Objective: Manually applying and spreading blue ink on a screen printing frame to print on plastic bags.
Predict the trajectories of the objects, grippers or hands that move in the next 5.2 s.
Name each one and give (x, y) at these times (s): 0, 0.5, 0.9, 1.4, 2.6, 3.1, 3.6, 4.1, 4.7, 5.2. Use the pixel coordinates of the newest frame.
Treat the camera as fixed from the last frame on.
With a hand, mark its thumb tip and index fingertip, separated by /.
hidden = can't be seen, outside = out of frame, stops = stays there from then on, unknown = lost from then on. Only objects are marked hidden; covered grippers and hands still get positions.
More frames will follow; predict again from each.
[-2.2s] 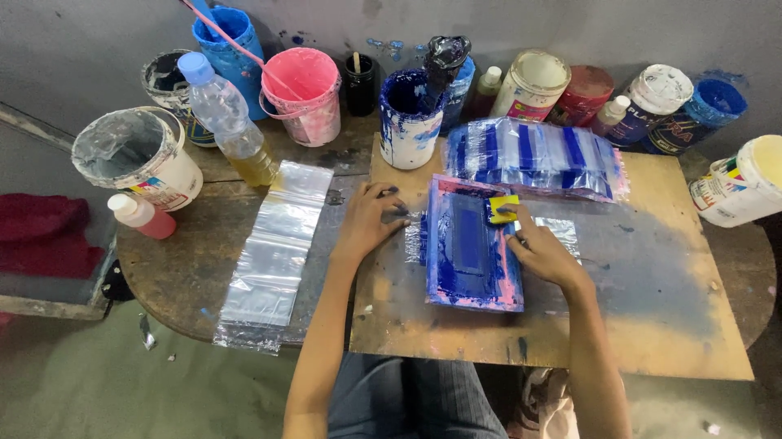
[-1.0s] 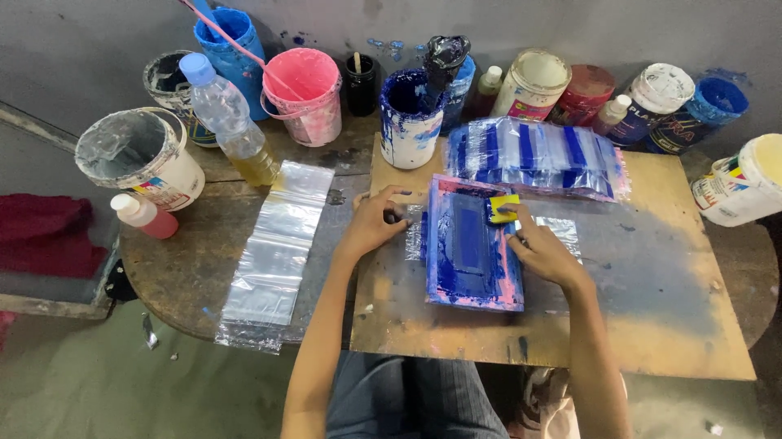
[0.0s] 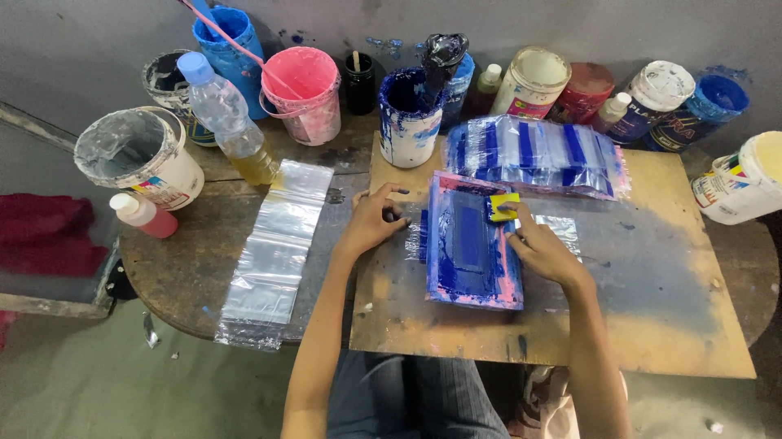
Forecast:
blue and pink screen printing frame: (474, 241) (474, 241) (475, 240) (475, 240) (502, 235) (562, 217) (530, 244) (494, 250) (483, 248) (482, 247)
yellow squeegee: (503, 206) (504, 206) (504, 206) (504, 207) (533, 201) (600, 183) (563, 202) (521, 210) (515, 209) (513, 209)
clear plastic bag with blue stripes: (418, 237) (418, 237) (418, 237) (418, 237) (418, 237) (456, 241) (434, 241) (415, 240) stops
left hand: (407, 223)/(404, 192) (405, 224)/(403, 192) (406, 224)/(403, 193) (404, 224)/(403, 194) (402, 225)/(402, 193) (407, 227)/(403, 194) (390, 227)/(385, 192) (379, 227)/(377, 191) stops
right hand: (508, 239)/(501, 209) (507, 238)/(500, 209) (507, 237)/(501, 209) (509, 236)/(503, 209) (541, 228)/(536, 200) (605, 216)/(600, 186) (562, 232)/(557, 208) (527, 241)/(519, 213) (517, 241)/(510, 212) (516, 243)/(510, 215)

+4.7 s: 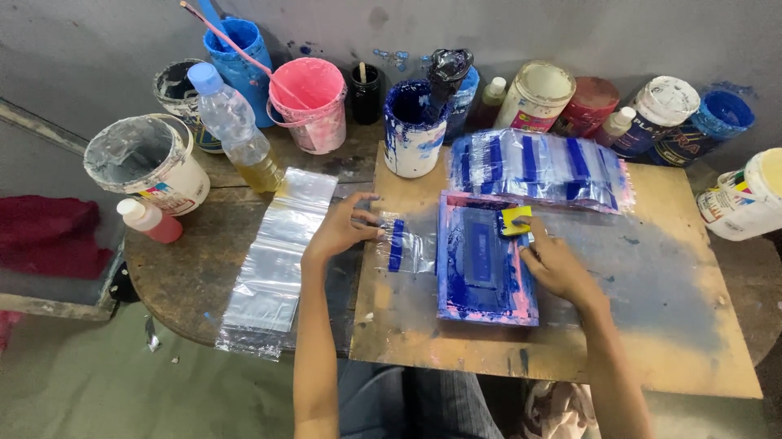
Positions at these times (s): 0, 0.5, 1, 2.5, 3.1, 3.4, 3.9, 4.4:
yellow squeegee: (517, 221) (516, 220) (513, 221) (513, 220) (489, 216) (462, 231) (457, 235) (463, 237)
left hand: (382, 236)/(380, 198) (381, 236)/(380, 200) (381, 236)/(379, 199) (396, 200)/(401, 194) (441, 243)/(447, 208) (442, 249)/(444, 209) stops
right hand: (519, 253)/(513, 223) (518, 255)/(512, 227) (515, 256)/(509, 228) (522, 223)/(533, 195) (493, 216)/(490, 203) (468, 225)/(466, 217) (453, 230)/(459, 222) (464, 234)/(471, 227)

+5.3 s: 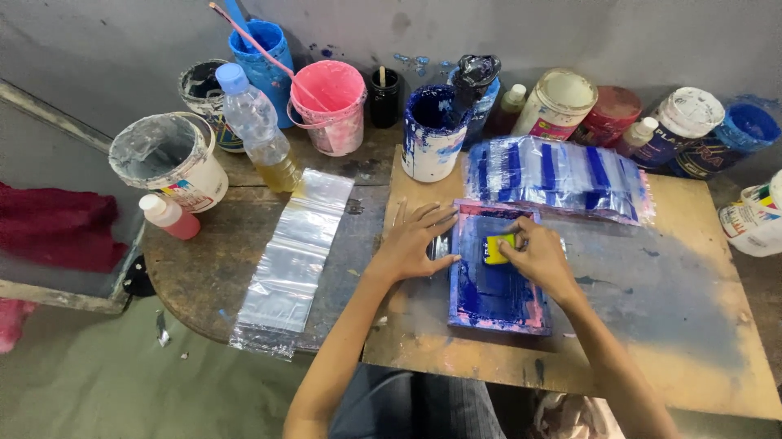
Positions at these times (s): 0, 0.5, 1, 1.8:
yellow squeegee: (499, 249) (486, 249) (474, 261) (474, 276)
right hand: (498, 246)/(508, 237) (488, 241)/(492, 231) (470, 255)/(480, 248) (471, 269)/(476, 266)

